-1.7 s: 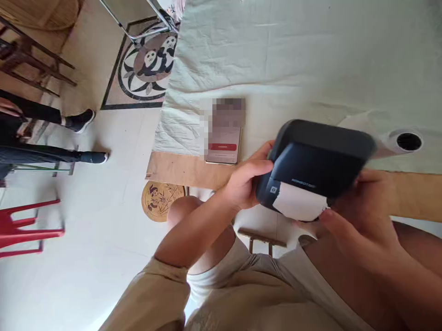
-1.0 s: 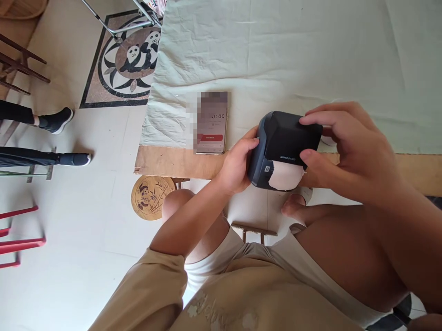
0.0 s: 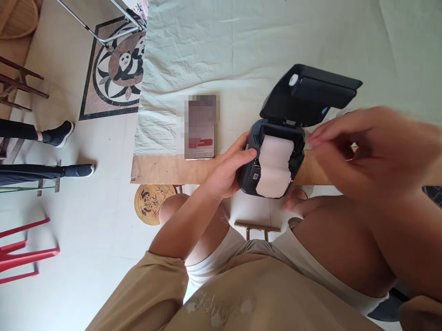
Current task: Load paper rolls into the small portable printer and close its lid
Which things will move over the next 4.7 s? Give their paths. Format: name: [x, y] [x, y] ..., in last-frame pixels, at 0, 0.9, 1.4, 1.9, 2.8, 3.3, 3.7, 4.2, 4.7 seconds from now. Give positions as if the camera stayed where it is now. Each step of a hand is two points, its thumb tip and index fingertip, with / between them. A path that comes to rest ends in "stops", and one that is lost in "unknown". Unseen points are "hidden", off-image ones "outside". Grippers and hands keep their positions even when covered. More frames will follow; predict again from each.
white paper roll with narrow core: [276, 156] [378, 113] [399, 104] [386, 106] stops
white paper roll with wide core: [336, 123] [336, 123] [336, 123] [336, 123] [326, 122] [317, 123] [314, 132] [330, 126] [330, 134]
left hand: [264, 139]/[267, 136] [257, 135]/[262, 139] [260, 133]/[270, 135] [254, 134]/[260, 135] [252, 136]/[260, 139] [251, 133]/[264, 137] [250, 134]/[261, 137] [250, 135]/[259, 137] [257, 135]/[259, 138]

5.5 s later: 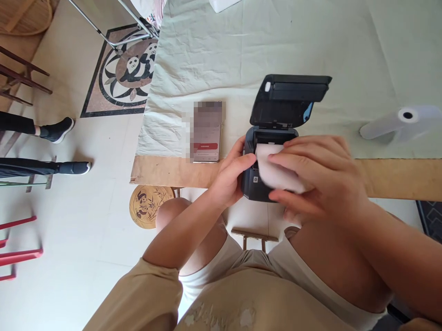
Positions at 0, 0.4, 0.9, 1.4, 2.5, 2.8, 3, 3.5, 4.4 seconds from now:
black portable printer: [266, 156] [270, 155] [277, 162] [277, 163] [276, 161] [276, 163] [277, 164] [282, 162] [282, 162]
white paper roll with wide core: [276, 163] [271, 162] [279, 172] [277, 193] [276, 187] [273, 189] [273, 191] [284, 167] [294, 176]
left hand: [260, 144]/[259, 139] [277, 174]/[255, 131] [275, 184]/[260, 129] [273, 177]/[262, 135] [269, 146]/[258, 155] [268, 146]/[255, 156] [267, 142]/[261, 154] [282, 156]/[278, 151] [286, 170]/[288, 155]
right hand: [265, 187]/[265, 163] [281, 173]/[298, 128] [320, 159]/[344, 95] [288, 169]/[285, 131] [288, 171]/[291, 133] [285, 179]/[288, 133] [282, 180]/[288, 136] [341, 139]/[346, 147] [291, 184]/[285, 165]

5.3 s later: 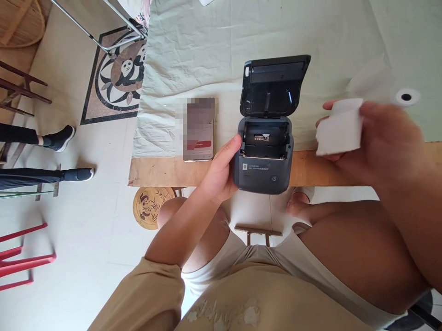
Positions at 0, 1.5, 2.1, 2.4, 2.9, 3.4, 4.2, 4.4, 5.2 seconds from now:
white paper roll with narrow core: [402, 98] [389, 104] [411, 103] [418, 99] [412, 104] [317, 149] [274, 152] [270, 160] [271, 181]
left hand: [247, 127]/[260, 140] [252, 130]/[257, 144] [251, 128]/[258, 141] [255, 128]/[258, 144] [249, 124]/[260, 135] [266, 138]/[261, 140] [252, 138]/[255, 130] [265, 160]/[254, 137] [270, 171]/[256, 135]
right hand: [333, 110]/[323, 113] [356, 115]/[390, 77] [383, 111]/[401, 92] [400, 90]/[404, 94] [409, 79]/[397, 90] [288, 157]/[291, 141] [285, 165]/[278, 169] [264, 193]/[272, 187] [282, 160]/[281, 159]

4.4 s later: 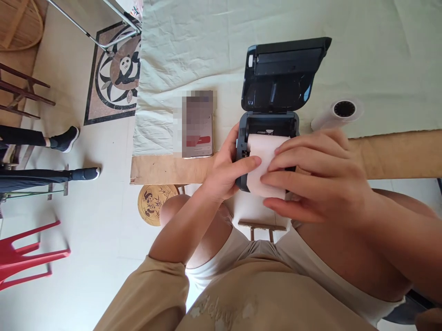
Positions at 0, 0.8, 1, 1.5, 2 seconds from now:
black portable printer: [267, 145] [271, 148] [272, 152] stops
white paper roll with narrow core: [268, 154] [271, 176] [270, 185] [272, 186] [276, 181]
left hand: [266, 155]/[255, 131] [271, 166]/[256, 128] [261, 151]/[259, 128] [267, 158]/[266, 137] [259, 131]/[260, 130]
right hand: [264, 189]/[273, 183] [283, 154]/[283, 154] [280, 167]/[277, 120] [274, 172]/[272, 123] [284, 163]/[286, 112]

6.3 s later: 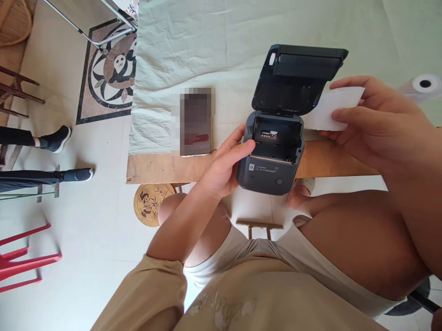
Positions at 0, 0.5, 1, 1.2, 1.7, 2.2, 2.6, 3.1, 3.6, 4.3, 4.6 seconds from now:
white paper roll with wide core: [331, 109] [342, 111] hidden [302, 130] [272, 143] [269, 156] [273, 161] [275, 186] [273, 188] [274, 180] [271, 178]
left hand: [260, 128]/[264, 124] [257, 128]/[263, 125] [264, 133]/[261, 124] [264, 137]/[259, 121] [259, 129]/[255, 120] [266, 160]/[252, 114] [268, 161]/[253, 116] [270, 159]/[267, 136] [269, 166]/[269, 129] [254, 132]/[265, 127] [252, 119]/[261, 136]
right hand: [320, 120]/[325, 90] [321, 119]/[325, 89] [321, 139]/[319, 85] [286, 141]/[284, 125] [279, 150]/[277, 151] [303, 151]/[310, 116] [310, 132]/[295, 104] [285, 169]/[277, 122] [280, 171]/[280, 123] [285, 166]/[281, 119] [286, 162]/[285, 117]

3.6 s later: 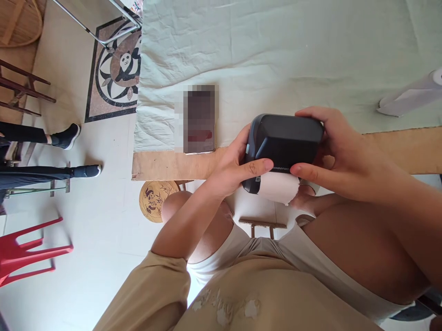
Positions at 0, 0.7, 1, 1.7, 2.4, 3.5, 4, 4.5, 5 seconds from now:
black portable printer: [282, 152] [280, 147] [280, 145] [282, 146] [283, 143] [273, 140] [278, 141] stops
white paper roll with narrow core: [414, 94] [414, 94] [414, 94] [414, 94] [414, 94] [414, 94] [414, 94] outside outside
white paper roll with wide core: [278, 187] [279, 180] [276, 178] [290, 176] [305, 150] hidden [350, 102] [345, 106] [345, 106]
left hand: [274, 164]/[274, 125] [259, 129]/[270, 124] [256, 116]/[265, 133] [264, 129]/[274, 126] [281, 141]/[274, 119] [263, 124]/[266, 122] [275, 133]/[267, 125] [273, 129]/[269, 121] [277, 133]/[269, 120]
right hand: [285, 169]/[286, 119] [290, 164]/[287, 116] [291, 160]/[291, 113] [292, 161]/[293, 125] [317, 127]/[321, 125] [315, 105]/[326, 94] [317, 123]/[335, 88] unknown

